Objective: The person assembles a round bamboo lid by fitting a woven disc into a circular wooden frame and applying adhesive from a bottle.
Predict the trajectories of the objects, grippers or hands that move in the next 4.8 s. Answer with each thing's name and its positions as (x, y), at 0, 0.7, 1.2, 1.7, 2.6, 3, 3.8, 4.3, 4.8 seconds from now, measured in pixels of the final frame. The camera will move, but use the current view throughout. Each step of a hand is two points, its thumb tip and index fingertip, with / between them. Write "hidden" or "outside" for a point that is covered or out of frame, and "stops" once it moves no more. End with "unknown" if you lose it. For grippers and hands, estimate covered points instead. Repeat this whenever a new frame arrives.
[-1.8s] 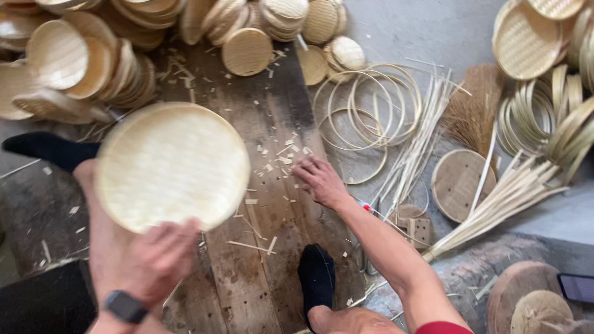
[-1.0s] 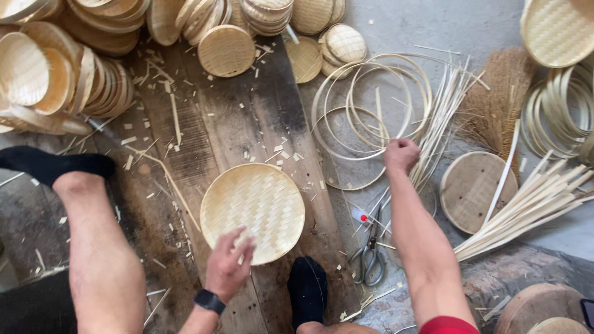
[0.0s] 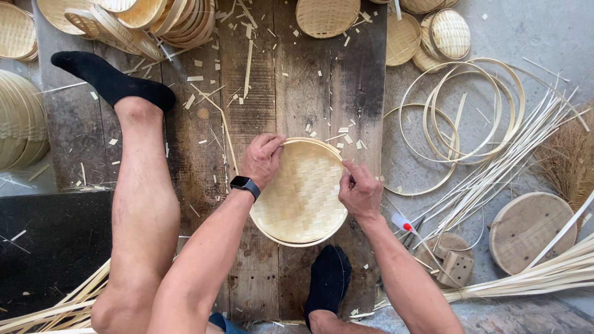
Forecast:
round woven bamboo tray: (298, 190) (295, 192) (296, 192) (296, 180) (294, 178) (294, 176) (294, 175) (292, 175) (295, 171)
thin bamboo hoop: (298, 193) (293, 194) (292, 191) (293, 183) (294, 180) (294, 178) (293, 176) (289, 177) (290, 171)
purple clip: (352, 181) (334, 165) (296, 140) (293, 129) stops
left hand: (281, 148)/(283, 138) (279, 145)/(283, 146) (282, 145)/(282, 145) (280, 226)/(277, 205) (273, 226)/(269, 220) (280, 228)/(272, 222) (280, 225)/(272, 221) (279, 230)/(270, 221) (275, 222)/(269, 218)
right hand: (347, 174)/(345, 163) (332, 163)/(332, 157) (300, 142)/(299, 133) (313, 241)/(315, 229) (372, 192)/(371, 186) (365, 198)/(371, 191) (310, 226)/(314, 222) (302, 234)/(301, 219) (316, 224)/(314, 217)

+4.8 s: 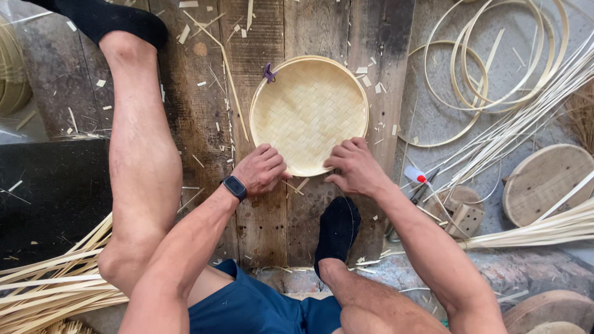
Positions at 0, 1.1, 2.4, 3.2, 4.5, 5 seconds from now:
left hand: (286, 172)/(280, 168) (298, 175)/(287, 168) (305, 176)/(288, 171) (306, 173)/(289, 169) stops
right hand: (331, 176)/(329, 168) (327, 176)/(327, 167) (312, 52)/(333, 62) (297, 56)/(309, 56) (349, 79)/(359, 83) (358, 96)/(365, 102)

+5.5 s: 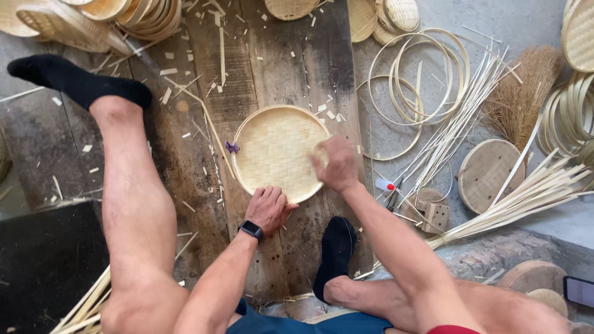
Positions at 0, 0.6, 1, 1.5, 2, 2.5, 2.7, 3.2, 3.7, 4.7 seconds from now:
round woven bamboo tray: (281, 155) (280, 145) (283, 146) (281, 144) (280, 146) (279, 145) (279, 145) (281, 143) (277, 136) (275, 134)
thin bamboo hoop: (281, 155) (280, 145) (283, 146) (281, 144) (280, 146) (279, 145) (279, 145) (281, 143) (277, 136) (275, 134)
purple clip: (231, 147) (231, 147) (232, 125) (228, 134) stops
left hand: (296, 202)/(280, 202) (291, 195)/(279, 193) (291, 193)/(280, 191) (284, 200)/(281, 195) (284, 196)/(276, 193) (284, 195)/(276, 195) (284, 194)/(277, 193) (285, 196)/(277, 193) (280, 188)/(276, 185) (277, 187)/(277, 185)
right hand: (310, 158)/(317, 153) (270, 162)/(258, 140) (235, 124)/(230, 120) (289, 203)/(290, 194) (291, 195)/(291, 192) (306, 191)/(299, 188) (303, 189)/(302, 187) (302, 195)/(299, 191) (293, 187)/(291, 181) (302, 183)/(294, 180)

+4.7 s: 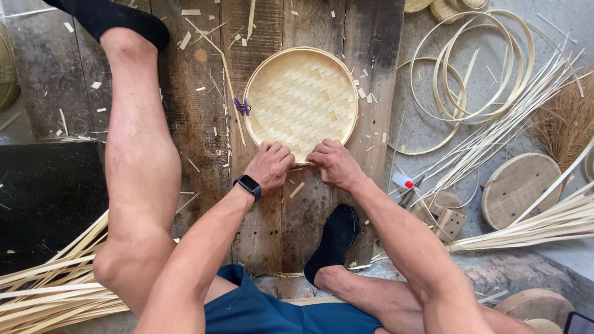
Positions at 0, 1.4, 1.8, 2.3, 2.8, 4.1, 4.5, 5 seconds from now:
round woven bamboo tray: (301, 106) (291, 102) (291, 102) (293, 104) (324, 211) (293, 115) (294, 112) (311, 138)
thin bamboo hoop: (301, 106) (291, 102) (291, 102) (293, 104) (324, 211) (293, 115) (294, 112) (311, 138)
left hand: (291, 164)/(291, 162) (279, 160)/(282, 163) (282, 163)/(283, 159) (284, 160)/(282, 158) (304, 224)/(299, 210) (283, 172)/(282, 169) (298, 172)/(291, 171) (319, 185)/(314, 176)
right hand: (319, 165)/(310, 161) (296, 159)/(298, 158) (297, 161)/(300, 155) (310, 171)/(314, 153) (352, 226)/(374, 215) (320, 173)/(328, 163) (313, 167)/(323, 162) (325, 187)/(343, 175)

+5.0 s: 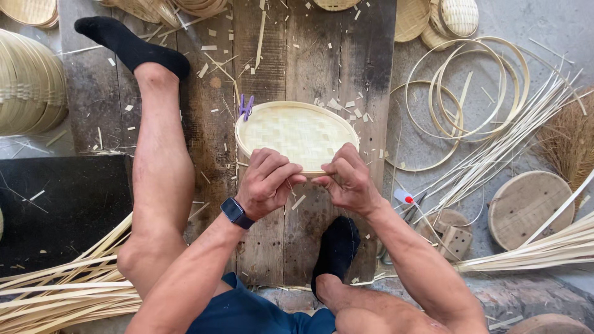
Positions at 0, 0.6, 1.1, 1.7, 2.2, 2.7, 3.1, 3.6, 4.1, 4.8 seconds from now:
round woven bamboo tray: (297, 137) (295, 133) (294, 117) (297, 115) (301, 121) (303, 116) (302, 133) (297, 137) (292, 119) (291, 124)
thin bamboo hoop: (297, 137) (295, 133) (294, 117) (297, 115) (301, 121) (303, 116) (302, 133) (297, 137) (292, 119) (291, 124)
left hand: (303, 177)/(298, 168) (289, 188)/(292, 173) (301, 176)/(302, 166) (304, 168)/(299, 167) (294, 175)/(291, 170) (287, 166)/(274, 146) (258, 153)/(252, 143) (248, 142)/(241, 135) (285, 173)/(290, 168) (307, 176)/(301, 174)
right hand: (313, 182)/(328, 171) (352, 161)/(356, 154) (324, 162)/(327, 153) (315, 168)/(320, 164) (313, 177)/(324, 168) (321, 164)/(331, 158) (340, 161)/(344, 166) (335, 175)/(348, 173) (348, 143)/(326, 131) (326, 160)/(338, 163)

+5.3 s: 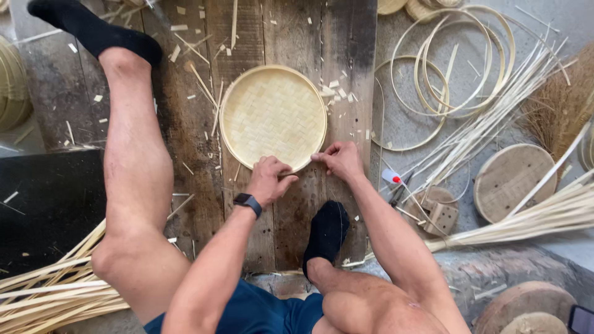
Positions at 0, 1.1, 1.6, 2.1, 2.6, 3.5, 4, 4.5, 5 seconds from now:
round woven bamboo tray: (273, 120) (283, 142) (313, 160) (578, 103) hidden hidden hidden hidden hidden
thin bamboo hoop: (273, 120) (283, 142) (313, 156) (578, 103) hidden hidden hidden hidden hidden
round woven bamboo tray: hidden hidden hidden hidden outside (90, 87) (238, 88) (334, 152) (328, 156)
thin bamboo hoop: (442, 62) (442, 62) (442, 62) (442, 62) (442, 62) (442, 62) (442, 62) (431, 122) (313, 162)
left hand: (290, 177)/(286, 172) (236, 151)/(231, 140) (289, 154)/(295, 135) (198, 148)/(165, 105) outside (28, 18)/outside (252, 168)/(252, 134) (339, 210)/(344, 198) (315, 123)/(309, 99)
right hand: (314, 158)/(325, 160) (332, 145)/(336, 135) (339, 145)/(335, 134) outside (382, 176)/(378, 175) (370, 196)/(368, 196) (448, 125)/(459, 115) (468, 128)/(473, 122) (373, 125)/(373, 120)

